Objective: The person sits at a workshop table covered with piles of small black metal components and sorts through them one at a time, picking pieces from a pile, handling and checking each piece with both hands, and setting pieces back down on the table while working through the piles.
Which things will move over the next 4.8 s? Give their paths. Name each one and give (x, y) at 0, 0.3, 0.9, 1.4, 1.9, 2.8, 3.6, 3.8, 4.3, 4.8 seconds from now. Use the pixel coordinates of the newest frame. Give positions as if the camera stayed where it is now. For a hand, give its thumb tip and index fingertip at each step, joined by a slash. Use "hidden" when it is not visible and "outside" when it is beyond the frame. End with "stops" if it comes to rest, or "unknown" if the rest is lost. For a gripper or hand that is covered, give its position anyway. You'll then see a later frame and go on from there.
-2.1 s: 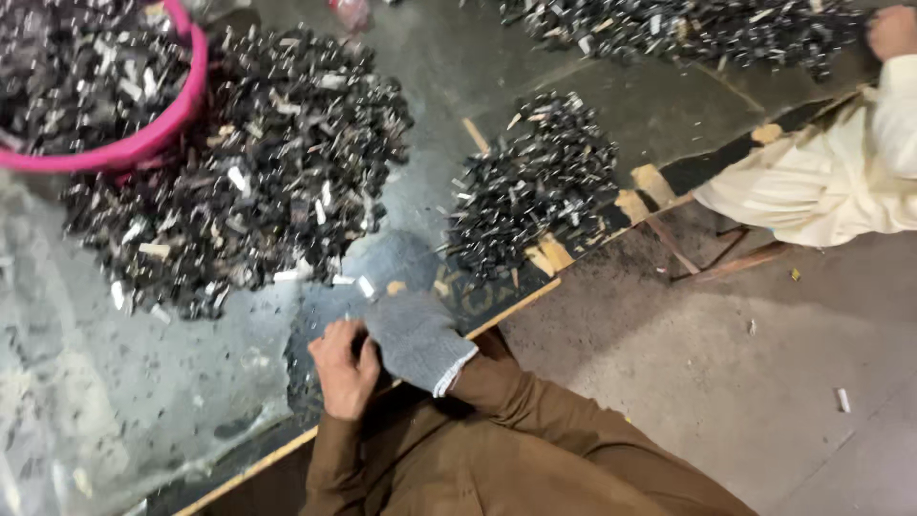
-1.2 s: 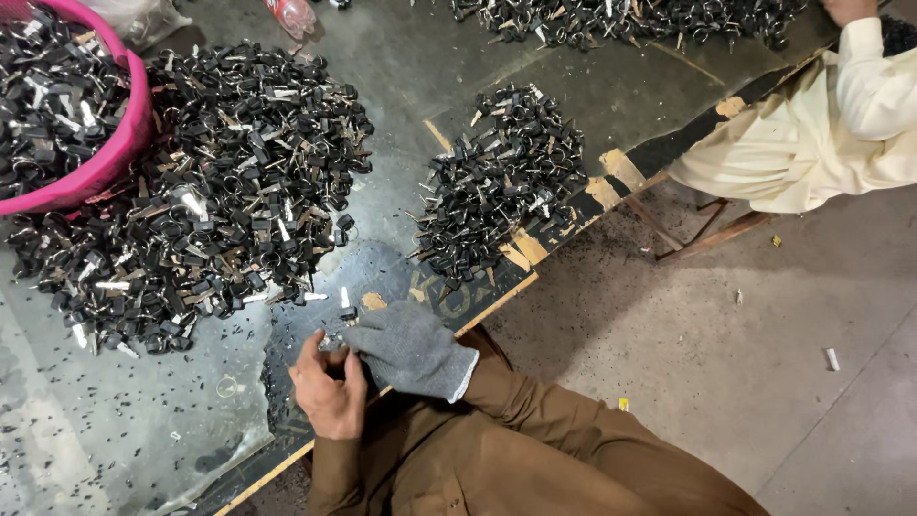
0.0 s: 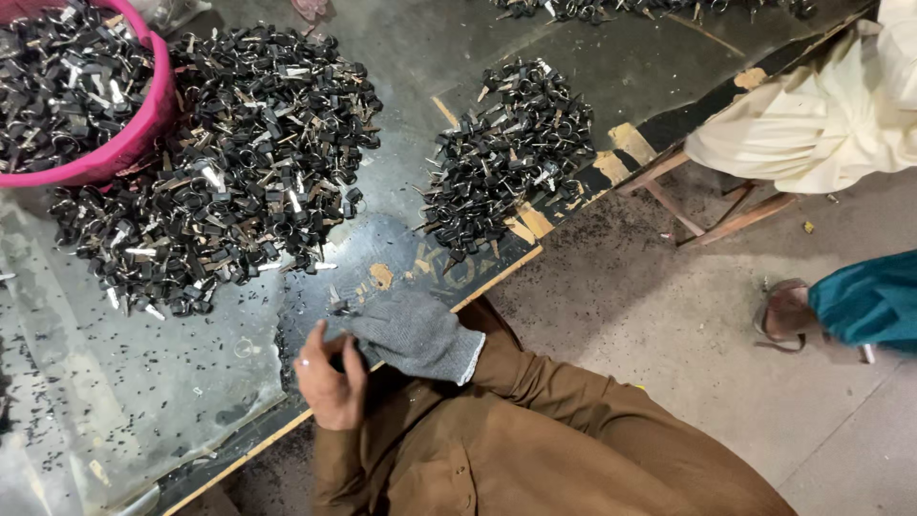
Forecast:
black-headed keys on a ring: (340, 311) (347, 310) (364, 358) (371, 324) (377, 292) (374, 291) (368, 289) (370, 289) (355, 304) (364, 309)
small metal trimming blade: hidden hidden (401, 334) (405, 276) (394, 312) (398, 311) hidden hidden hidden hidden
left hand: (346, 340)/(321, 321) (367, 348)/(339, 329) (391, 356)/(367, 340) (380, 332)/(385, 310) (379, 324)/(377, 311) (380, 318)/(369, 310) (365, 317)/(347, 293) (373, 322)/(337, 295) (357, 329)/(345, 312) (371, 335)/(348, 312)
right hand: (368, 347)/(351, 329) (362, 342)/(353, 331) (391, 354)/(372, 309) (387, 297)/(386, 248) (395, 318)/(383, 296) (390, 318)/(381, 298) (385, 323)/(377, 310) (380, 323)/(371, 304) (387, 335)/(370, 311) (381, 331)/(371, 316)

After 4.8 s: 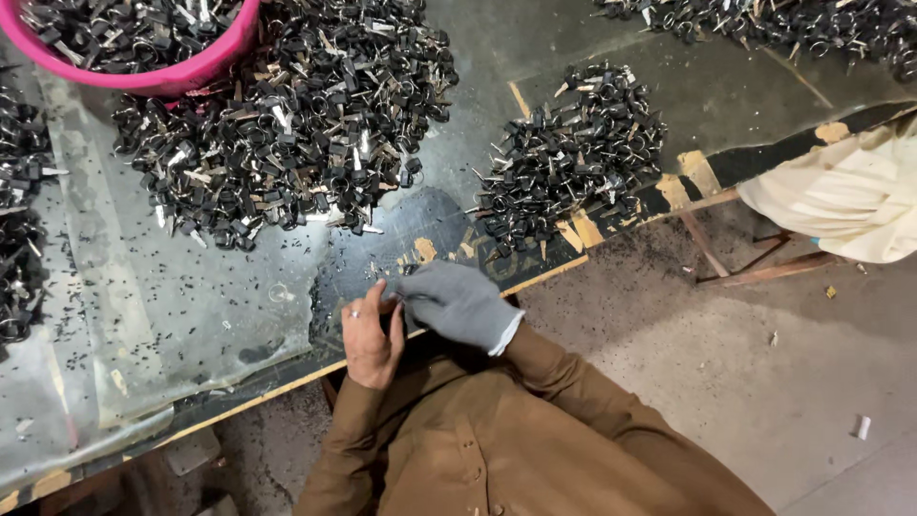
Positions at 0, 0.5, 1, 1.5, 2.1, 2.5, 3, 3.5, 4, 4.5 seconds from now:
black-headed keys on a ring: (397, 280) (435, 303) (410, 258) (411, 265) (413, 256) (412, 262) (406, 268) (404, 281) hidden hidden
small metal trimming blade: hidden (459, 297) (439, 278) hidden hidden hidden hidden hidden (492, 276) (470, 270)
left hand: (396, 306)/(381, 279) (434, 325)/(423, 313) (414, 281)/(406, 266) (406, 297)/(408, 286) (405, 295)/(406, 274) (402, 300)/(407, 272) (399, 293)/(373, 260) (403, 316)/(377, 278) (437, 218)/(448, 177) (483, 213)/(483, 153)
right hand: (411, 304)/(404, 288) (436, 315)/(436, 264) (439, 287)/(440, 248) (419, 291)/(414, 275) (420, 290)/(417, 279) (420, 295)/(411, 275) (433, 305)/(423, 276) (423, 297)/(411, 274) (479, 289)/(483, 236) (457, 288)/(462, 241)

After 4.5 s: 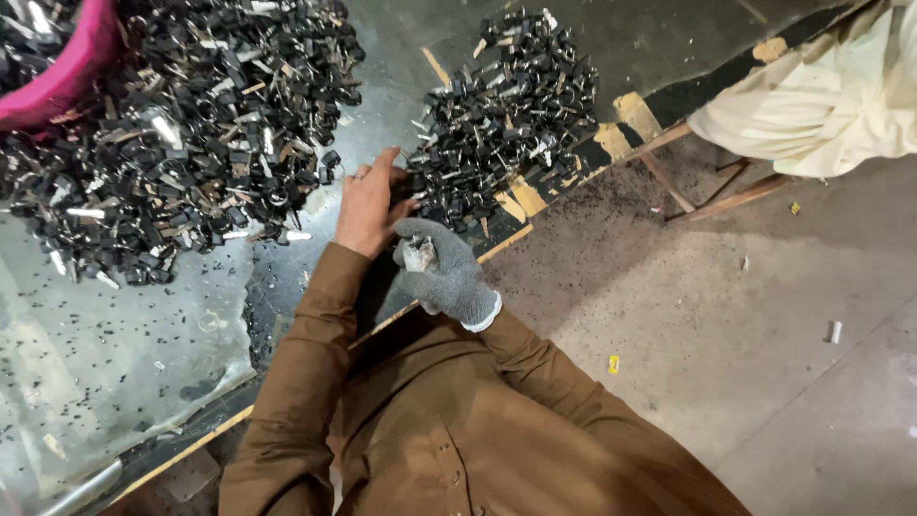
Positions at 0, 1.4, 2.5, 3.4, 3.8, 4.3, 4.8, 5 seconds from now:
black-headed keys on a ring: (403, 186) (354, 254) (351, 263) (354, 249) (349, 255) stops
small metal trimming blade: (418, 258) (377, 282) hidden hidden hidden hidden hidden hidden
left hand: (420, 197)/(404, 133) (351, 280)/(343, 259) (356, 299)/(352, 287) (347, 287)/(349, 263) (355, 292)/(351, 276) (349, 284)/(341, 258) (363, 302)/(329, 271) (367, 306)/(330, 274)
right hand: (407, 280)/(405, 230) (374, 287)/(361, 258) (362, 288)/(360, 268) (362, 291)/(363, 274) (360, 284)/(363, 273) (364, 293)/(354, 266) (366, 295)/(351, 272) (362, 291)/(352, 275)

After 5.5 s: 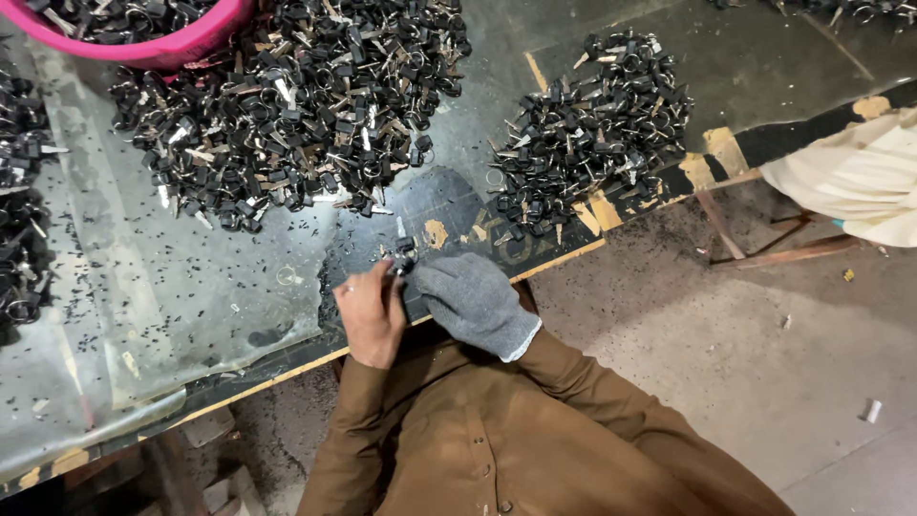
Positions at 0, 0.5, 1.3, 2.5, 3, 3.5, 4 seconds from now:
black-headed keys on a ring: (403, 255) (408, 260) hidden (431, 244) (425, 243) (426, 246) (420, 242)
small metal trimming blade: hidden hidden (475, 233) (449, 260) (439, 265) (448, 268) hidden
left hand: (396, 284)/(389, 262) (405, 292)/(394, 265) (436, 285)/(439, 257) (421, 269)/(417, 257) (416, 277)/(415, 266) (419, 272)/(414, 261) (412, 276)/(410, 266)
right hand: (428, 298)/(414, 273) (426, 286)/(413, 264) (453, 252)/(464, 202) (448, 272)/(438, 233) (439, 274)/(433, 254) (438, 271)/(437, 258) (426, 275)/(427, 268)

